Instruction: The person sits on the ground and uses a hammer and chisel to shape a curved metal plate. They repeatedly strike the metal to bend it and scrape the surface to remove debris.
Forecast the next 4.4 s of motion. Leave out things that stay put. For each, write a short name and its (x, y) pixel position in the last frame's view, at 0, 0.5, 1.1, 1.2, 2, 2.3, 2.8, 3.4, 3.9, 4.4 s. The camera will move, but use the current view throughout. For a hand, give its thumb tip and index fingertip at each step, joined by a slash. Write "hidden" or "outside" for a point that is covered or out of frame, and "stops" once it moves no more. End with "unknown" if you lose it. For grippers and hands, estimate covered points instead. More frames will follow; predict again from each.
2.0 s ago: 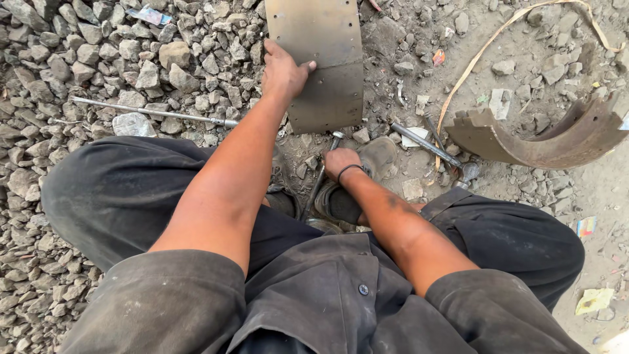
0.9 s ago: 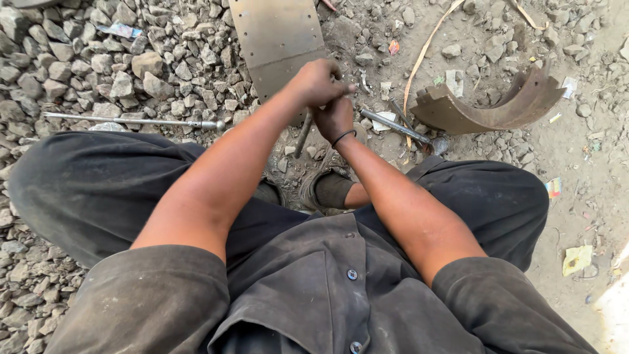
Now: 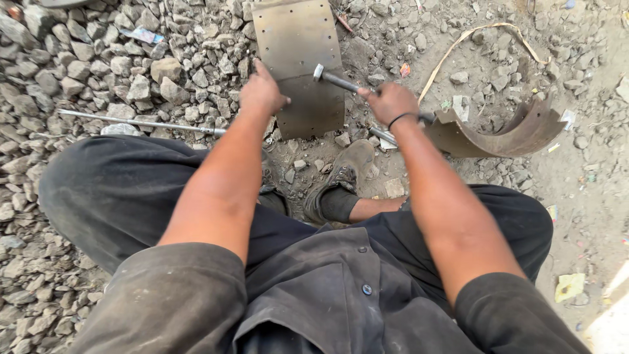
metal hammer with dark rod handle: (369, 92) (380, 77) (357, 70) (354, 66) (381, 70) (357, 71) (353, 73) (366, 70) (351, 74) (332, 84)
right hand: (358, 91)/(379, 104) (357, 78)/(382, 83) (341, 71)/(360, 73) (336, 66)/(356, 68) (362, 69)/(383, 71) (343, 69)/(364, 69) (336, 73)/(358, 69) (344, 73)/(371, 76) (331, 75)/(361, 74) (315, 81)/(341, 81)

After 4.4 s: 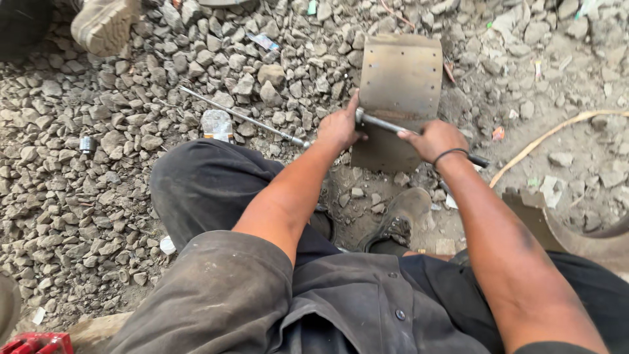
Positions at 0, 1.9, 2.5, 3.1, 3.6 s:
metal hammer with dark rod handle: (417, 137) hidden (485, 142) stops
left hand: (364, 140)/(354, 88) (70, 35)/(42, 38) (65, 31)/(34, 36) (89, 47)/(33, 37) (94, 50)/(39, 40)
right hand: (402, 134)/(429, 139) (444, 116)/(462, 100) (437, 112)/(448, 110) (431, 116)/(438, 116) (430, 119)/(437, 121)

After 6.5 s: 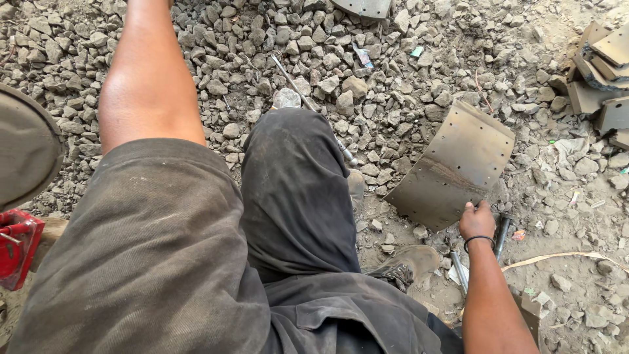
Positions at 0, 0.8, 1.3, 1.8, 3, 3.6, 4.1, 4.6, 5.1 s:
flat steel file: hidden hidden (396, 33) (491, 204) (484, 219) (473, 209) (477, 210) (493, 213) (480, 216)
left hand: (197, 2)/outside outside (366, 28)/(359, 31) (452, 171)/(463, 145) (418, 189)/(436, 146) stops
right hand: (469, 203)/(477, 206) (464, 206)/(474, 208) (523, 157)/(541, 146) (486, 203)/(487, 205) (478, 211)/(478, 214) (471, 203)/(470, 207) (478, 209)/(478, 213) (488, 209)/(489, 209) (481, 210)/(480, 211)

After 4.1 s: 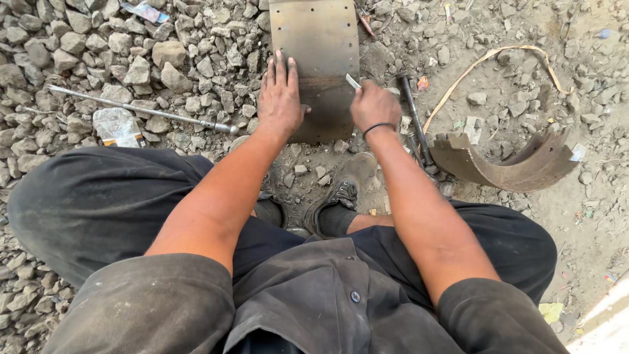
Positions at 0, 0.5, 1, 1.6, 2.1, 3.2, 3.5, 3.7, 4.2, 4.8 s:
flat steel file: (366, 89) (380, 81) (372, 93) (368, 65) (368, 70) (370, 100) (367, 72) (370, 104) (368, 103) (368, 72)
right hand: (365, 88)/(369, 91) (374, 82)/(376, 80) (369, 87)/(370, 88) (367, 75)/(369, 74) (369, 79)/(368, 79) (365, 100)/(366, 98) (369, 80)/(368, 81) (365, 103)/(365, 102) (364, 97)/(364, 97) (366, 78)/(372, 78)

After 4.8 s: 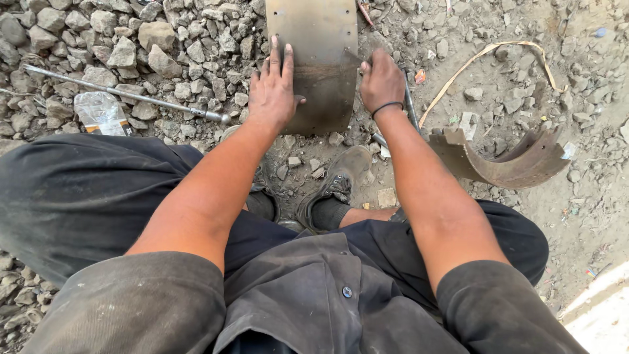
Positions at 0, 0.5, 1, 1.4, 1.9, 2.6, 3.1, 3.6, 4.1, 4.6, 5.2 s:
flat steel file: (366, 63) (365, 67) (356, 85) (362, 82) (354, 79) (347, 74) (345, 75) (324, 70) (309, 84) (339, 86) (354, 82)
left hand: (301, 101)/(285, 43) (301, 102)/(287, 45) (287, 100)/(288, 44) (276, 100)/(290, 47) (279, 99)/(266, 35) (282, 100)/(270, 37) stops
right hand: (364, 69)/(370, 69) (360, 76)/(365, 76) (344, 83)/(351, 81) (355, 80)/(361, 80) (341, 78)/(345, 75) (334, 73)/(340, 74) (325, 74)/(331, 74) (314, 72)/(319, 71) (318, 76)/(323, 76) (337, 85)/(344, 88) (338, 84)/(343, 84)

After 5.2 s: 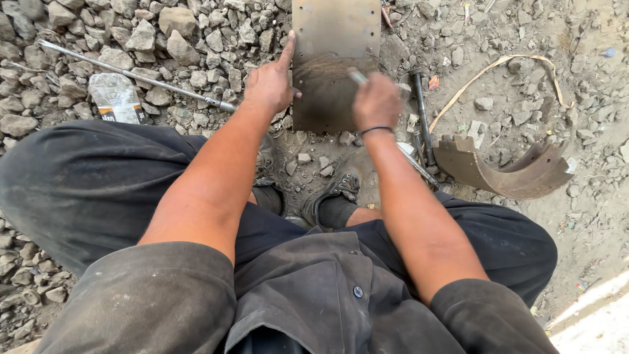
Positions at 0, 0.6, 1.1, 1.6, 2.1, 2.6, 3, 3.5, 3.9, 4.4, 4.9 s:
flat steel file: (371, 84) (342, 100) (354, 91) (389, 89) (365, 97) (355, 103) (351, 111) (342, 121) (351, 105) (348, 114) (332, 117)
right hand: (354, 84)/(359, 85) (353, 93)/(359, 95) (355, 89)/(360, 88) (370, 89)/(375, 89) (363, 93)/(368, 99) (359, 108)/(365, 108) (351, 109)/(351, 114) (349, 108)/(347, 110) (352, 103)/(349, 103) (351, 103)/(349, 109) (340, 103)/(344, 107)

